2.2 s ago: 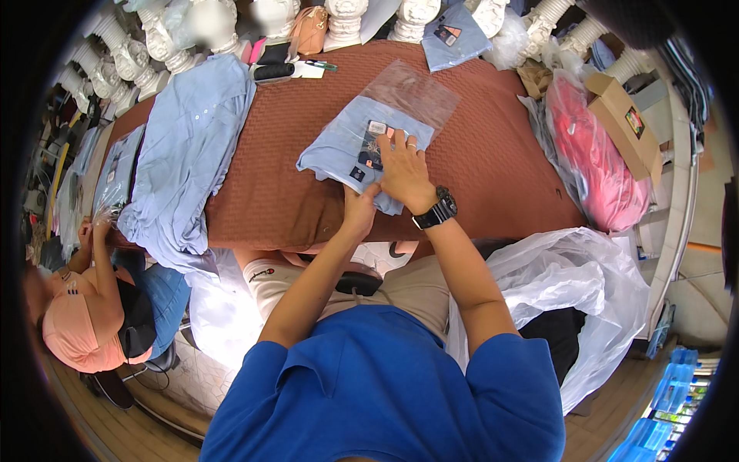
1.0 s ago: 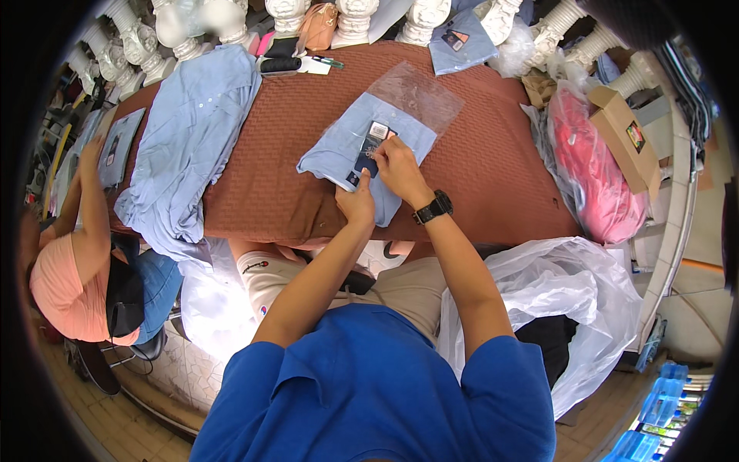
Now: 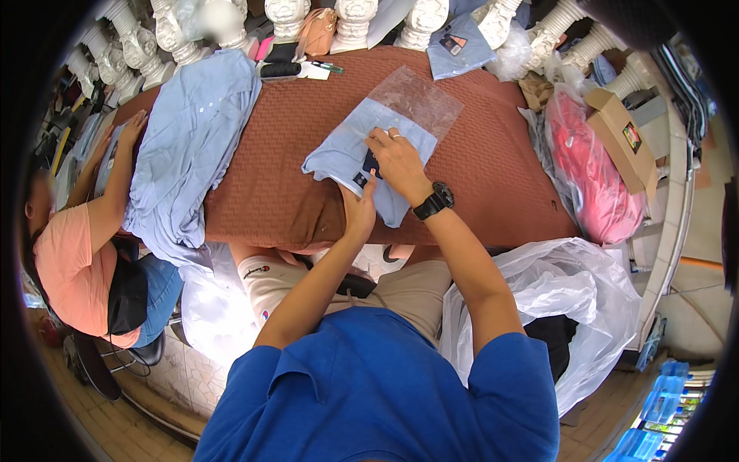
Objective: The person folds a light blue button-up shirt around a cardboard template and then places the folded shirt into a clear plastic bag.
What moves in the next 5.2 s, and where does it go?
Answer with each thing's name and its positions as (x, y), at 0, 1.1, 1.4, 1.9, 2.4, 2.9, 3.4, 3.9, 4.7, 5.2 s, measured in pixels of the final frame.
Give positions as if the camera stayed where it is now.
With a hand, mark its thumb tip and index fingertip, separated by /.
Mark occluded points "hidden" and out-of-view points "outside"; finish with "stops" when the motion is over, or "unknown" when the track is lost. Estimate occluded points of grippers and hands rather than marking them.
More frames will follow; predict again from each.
folded light blue shirt: (364, 151) (375, 136) (375, 135) (379, 133) (376, 111) (371, 132) (374, 129) (378, 135) (373, 140) (369, 143)
clear plastic bag: (401, 115) (401, 116) (401, 118) (396, 125) (364, 116) (363, 150) (365, 147) (371, 149) (364, 159) (366, 160)
left hand: (373, 179)/(347, 161) (378, 174)/(365, 145) (377, 178)/(359, 144) (382, 174)/(374, 147) (375, 144)/(372, 115) (360, 182)/(369, 154) (389, 180)/(397, 148) (385, 179)/(402, 157) (383, 186)/(401, 168) (372, 180)/(369, 151)
right hand: (382, 156)/(371, 141) (386, 156)/(386, 148) (375, 166)/(374, 159) (359, 176)/(358, 165) (334, 180)/(332, 162) (344, 240)/(351, 224) (401, 177)/(404, 165) (419, 165)/(421, 158) (409, 149)/(408, 134) (372, 126)/(378, 108)

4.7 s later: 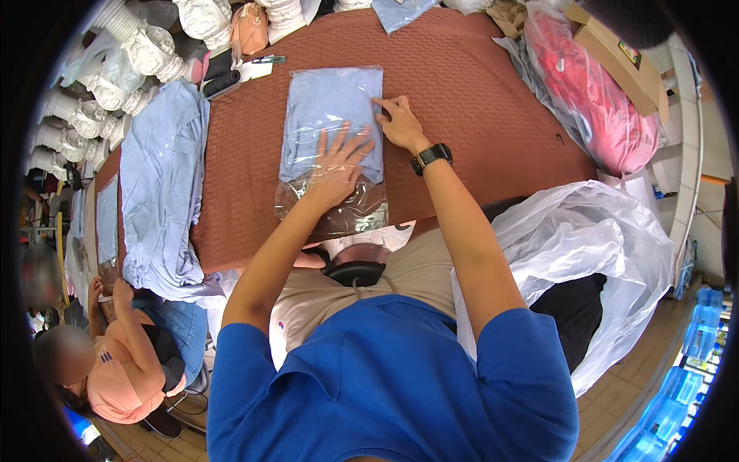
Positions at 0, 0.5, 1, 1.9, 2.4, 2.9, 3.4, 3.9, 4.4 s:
folded light blue shirt: (334, 121) (332, 126) (328, 132) (323, 124) (336, 126) (338, 120) (336, 147) (335, 119) (338, 125)
clear plastic bag: (334, 142) (332, 145) (329, 150) (326, 145) (334, 145) (336, 140) (344, 162) (342, 141) (344, 146)
left hand: (360, 166)/(374, 141) (346, 164)/(333, 134) (347, 167)/(314, 136) (337, 187)/(334, 156) (344, 171)/(360, 144) (352, 170)/(362, 144) (328, 167)/(318, 136) (320, 188)/(322, 163) (322, 222)/(318, 217)
right hand: (381, 116)/(376, 100) (327, 108)/(328, 85) (316, 112)/(315, 96) (330, 162)/(329, 146) (346, 273)/(339, 226) (349, 268)/(344, 222) (367, 150)/(358, 127) (375, 176)/(360, 148) (349, 205)/(339, 198)

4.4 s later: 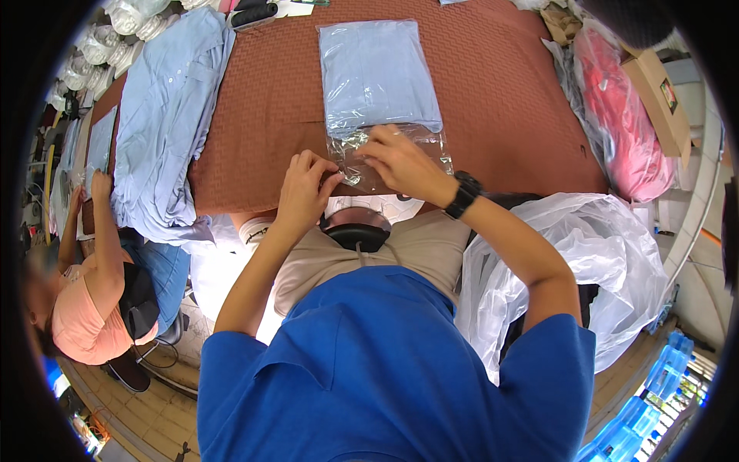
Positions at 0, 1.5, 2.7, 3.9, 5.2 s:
clear plastic bag: (380, 100) (381, 101) (380, 100) (376, 100) (372, 88)
left hand: (339, 176)/(335, 169) (341, 175)/(343, 164) (331, 192)/(330, 186) (325, 155)/(327, 151) (317, 128)/(315, 136)
right hand: (372, 163)/(363, 154) (363, 178)/(342, 151) (361, 177)/(342, 150) (435, 160)/(433, 152) (432, 122)/(436, 128)

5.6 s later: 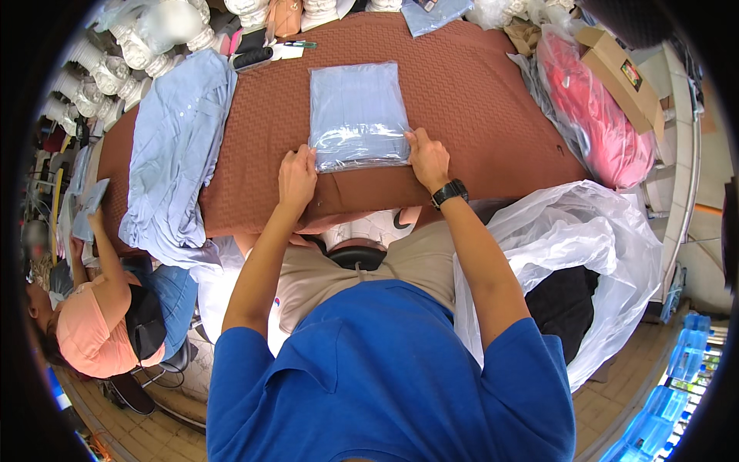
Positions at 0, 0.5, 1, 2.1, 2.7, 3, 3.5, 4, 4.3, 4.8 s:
left hand: (313, 150)/(310, 158) (315, 151)/(310, 161) (291, 145)/(280, 148) (351, 136)/(349, 106) unknown
right hand: (409, 133)/(415, 143) (402, 133)/(422, 137) (453, 121)/(462, 125) (355, 127)/(360, 105) unknown

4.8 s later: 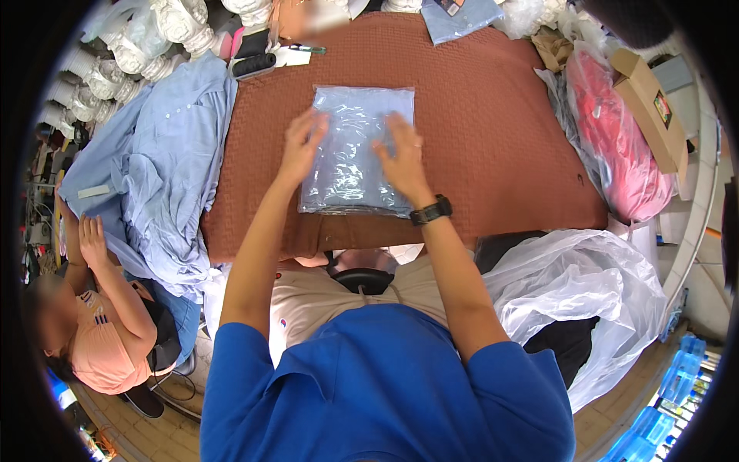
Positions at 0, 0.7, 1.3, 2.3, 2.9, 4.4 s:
folded light blue shirt: (359, 148) (361, 138) (369, 120) (380, 127) outside outside
clear plastic bag: (359, 148) (361, 138) (369, 120) (380, 127) outside outside
left hand: (329, 130)/(323, 111) (317, 91)/(308, 86) (273, 113)/(284, 94) (357, 166)/(356, 155) (322, 218)/(308, 202) (144, 153)/(143, 158)
right hand: (375, 144)/(386, 118) (415, 98)/(419, 99) (475, 103)/(470, 85) (418, 141)/(414, 132) (538, 16)/(545, 14) (305, 177)/(303, 158)

